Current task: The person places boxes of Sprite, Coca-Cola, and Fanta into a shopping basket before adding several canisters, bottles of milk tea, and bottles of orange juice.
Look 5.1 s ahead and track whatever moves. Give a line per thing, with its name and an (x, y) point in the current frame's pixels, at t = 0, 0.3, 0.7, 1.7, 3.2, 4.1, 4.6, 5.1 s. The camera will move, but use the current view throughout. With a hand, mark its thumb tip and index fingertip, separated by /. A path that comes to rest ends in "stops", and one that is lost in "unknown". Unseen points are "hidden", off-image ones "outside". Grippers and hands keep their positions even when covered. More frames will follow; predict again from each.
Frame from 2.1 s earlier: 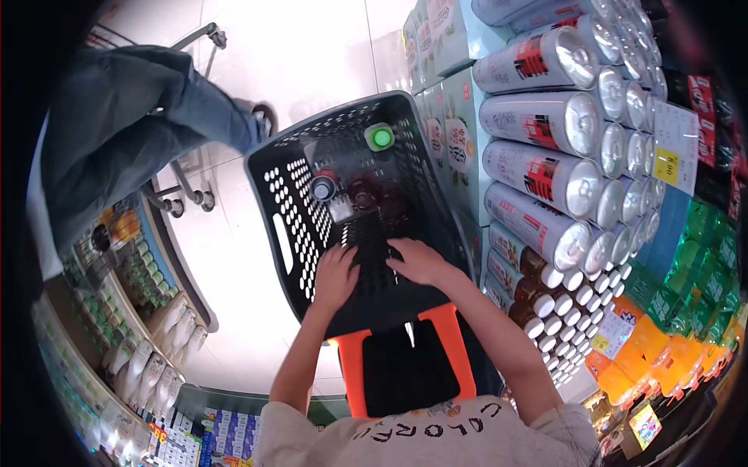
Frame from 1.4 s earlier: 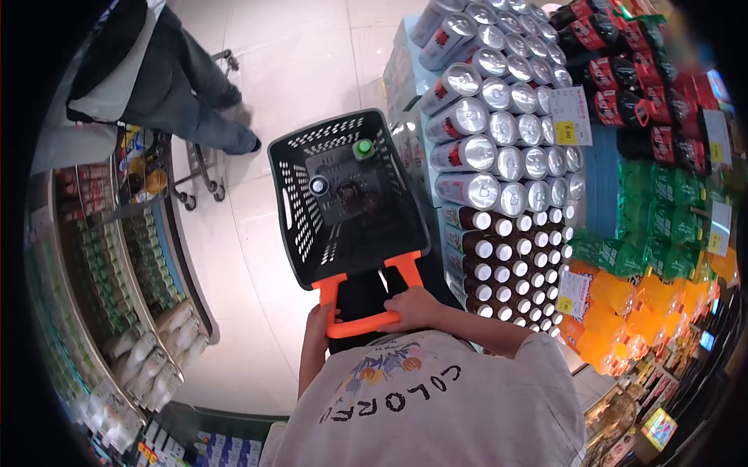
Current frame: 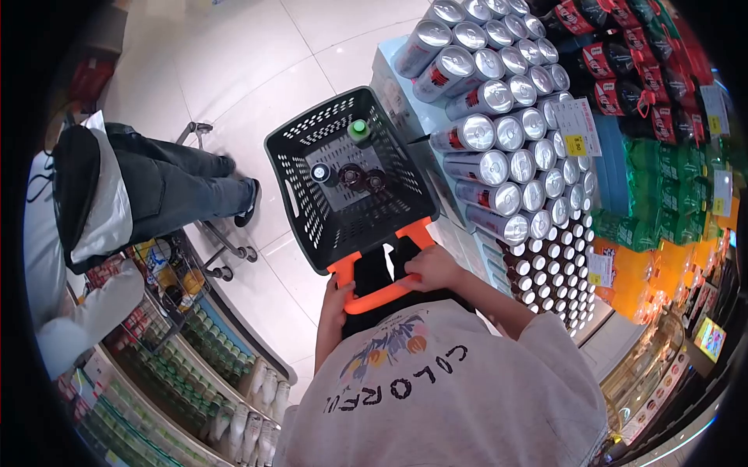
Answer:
black shopping basket with orange handle: (349, 183) (341, 163) (328, 109) outside outside outside outside outside
left hand: (352, 283)/(341, 274) (325, 254)/(316, 243) (280, 170)/(282, 161) outside outside outside outside outside
right hand: (401, 285)/(418, 277) (381, 246)/(398, 248) (335, 148)/(357, 153) outside outside outside outside outside

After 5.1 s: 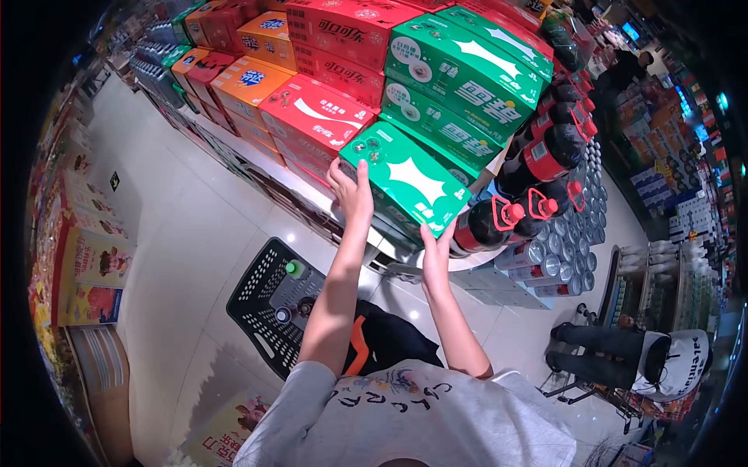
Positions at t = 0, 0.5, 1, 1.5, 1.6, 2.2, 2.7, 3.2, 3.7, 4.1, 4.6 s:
black shopping basket with orange handle: (284, 306) (284, 306) (284, 306) (284, 306) (284, 306) (284, 306) (284, 306) (284, 306) (286, 316) (285, 315) (266, 298)
green Sprite box: (406, 179) (401, 203) (337, 282) (299, 325) (302, 327) (307, 324) (290, 327) (295, 326) (271, 302) stops
left hand: (363, 162)/(337, 159) (359, 192)/(334, 184) (301, 306)/(292, 301) (285, 343)/(293, 348) (291, 344)/(296, 350) (300, 344)/(297, 346) (295, 341)/(304, 339) (309, 336)/(305, 340) (326, 384)/(318, 371) (339, 380)/(325, 378) (305, 352)/(293, 349)
right hand: (424, 224)/(453, 212) (439, 234)/(462, 218) (382, 300)/(409, 237) (311, 319)/(312, 296) (316, 321)/(316, 299) (320, 318)/(328, 298) (302, 342)/(293, 319) (305, 335)/(298, 318) (356, 330)/(358, 296) (337, 321)/(344, 307) (311, 307)/(309, 307)

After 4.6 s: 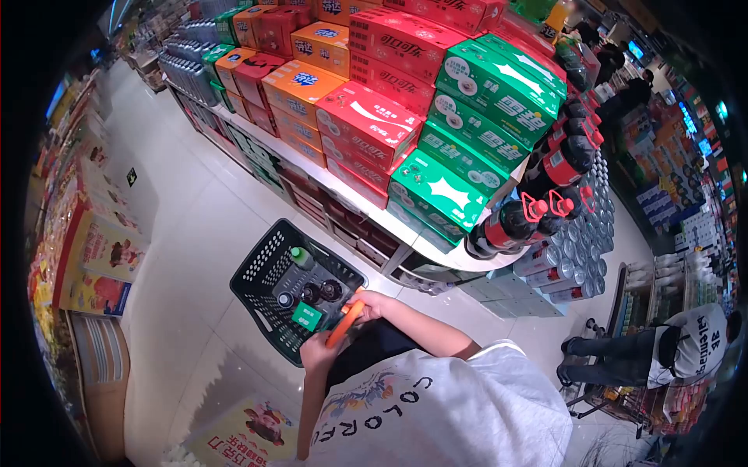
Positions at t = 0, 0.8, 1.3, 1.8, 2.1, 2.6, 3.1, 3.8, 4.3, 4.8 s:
black shopping basket with orange handle: (297, 292) (276, 264) (269, 265) (269, 265) (269, 265) (269, 265) (269, 265) (269, 265) (269, 265) (254, 267)
red Coca-Cola box: (368, 123) (368, 123) (370, 131) (376, 139) (370, 145) (374, 143) (371, 146) (265, 236) (249, 246) (261, 263)
left hand: (344, 338)/(331, 336) (296, 273)/(294, 271) (359, 126)/(349, 101) (336, 108)/(326, 101) (332, 126)/(319, 122) (338, 131)/(328, 120) (325, 141)/(323, 134) (269, 290)/(259, 291) (271, 293)/(268, 292) (276, 304)/(271, 300)
right hand: (347, 300)/(344, 300) (342, 248)/(335, 244) (382, 149)/(408, 145) (391, 148)/(405, 152) (403, 148)/(409, 152) (414, 153)/(421, 152) (419, 146)/(417, 156) (267, 231)/(273, 196) (257, 256)/(246, 229) (267, 274)/(261, 251)

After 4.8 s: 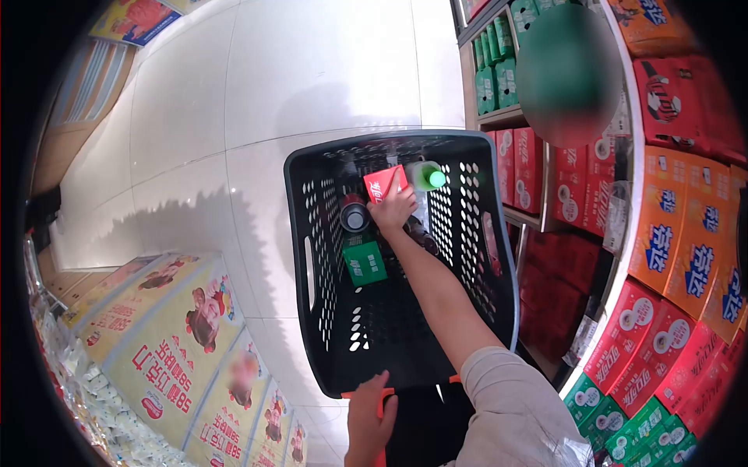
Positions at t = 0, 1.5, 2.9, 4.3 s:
black shopping basket with orange handle: (397, 257) (427, 259) (402, 102) (402, 102)
red Coca-Cola box: (386, 186) (387, 83) stops
left hand: (394, 398)/(385, 376) (388, 452)/(398, 437) unknown
right hand: (374, 202)/(403, 166) (500, 389)/(490, 376) unknown

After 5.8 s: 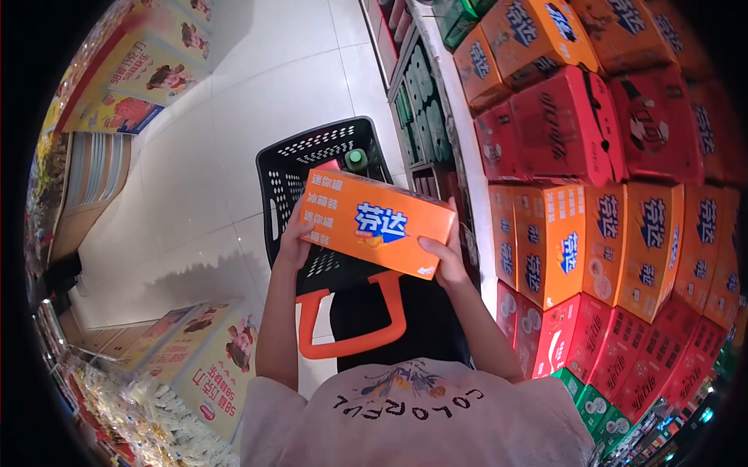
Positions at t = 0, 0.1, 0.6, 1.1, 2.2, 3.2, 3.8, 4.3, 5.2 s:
black shopping basket with orange handle: (327, 204) (327, 204) (327, 204) (327, 204) (327, 204) (330, 211) (315, 146) (313, 79) (311, 27)
orange Fanta box: (376, 222) (357, 209) (372, 185) (370, 186) (364, 187) (343, 46) stops
left hand: (310, 221)/(313, 193) (298, 197)/(307, 187) (342, 185)/(349, 183) (344, 190)/(350, 190) (339, 191)/(340, 194) (298, 310)/(308, 308) (267, 231)/(280, 223) (247, 133)/(261, 133) (255, 43)/(262, 50)
right hand: (423, 240)/(447, 200) (385, 212)/(415, 179) (348, 188)/(371, 153) (348, 189)/(369, 162) (343, 193)/(357, 169) (351, 317)/(363, 312) (307, 233)/(331, 238) (290, 118)/(310, 127) (294, 13)/(314, 22)

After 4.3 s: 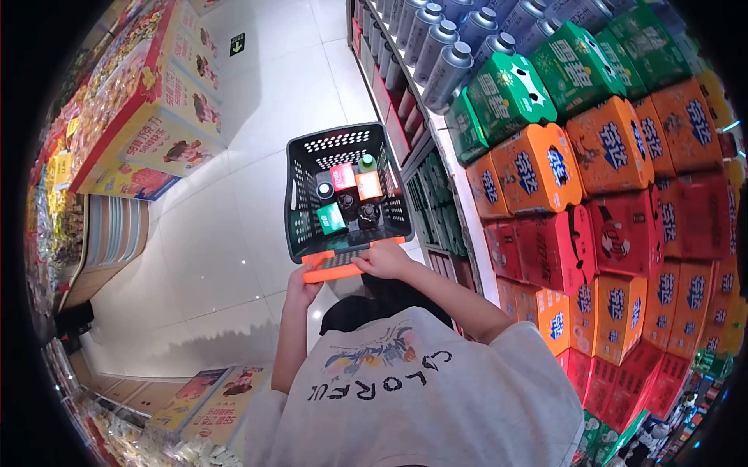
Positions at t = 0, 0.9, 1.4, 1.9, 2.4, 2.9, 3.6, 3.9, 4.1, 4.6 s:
black shopping basket with orange handle: (348, 195) (334, 133) (333, 124) stops
silver-lavender canister: (435, 51) (435, 51) (435, 51) (435, 51) (442, 52) (433, 57) (425, 55) (382, 58) (335, 80) (299, 95)
silver-lavender canister: (446, 76) (446, 76) (446, 76) (446, 76) (455, 77) (453, 81) (455, 88) (434, 82) (404, 91) (349, 116)
left hand: (309, 260)/(318, 256) (297, 169)/(302, 171) (289, 137)/(278, 137) (432, 36)/(452, 9) (439, 42)/(450, 18) (440, 45)/(445, 26) (435, 34)/(432, 22) (388, 32)/(381, 21) (342, 55)/(336, 46) (302, 76)/(294, 72)
right hand: (355, 263)/(368, 265) (336, 152)/(355, 161) (352, 117)/(358, 121) (444, 48)/(476, 32) (448, 51)/(473, 50) (451, 51)/(464, 52) (446, 57)/(460, 52) (426, 53)/(437, 43) (395, 66)/(404, 51) (340, 100)/(346, 88)

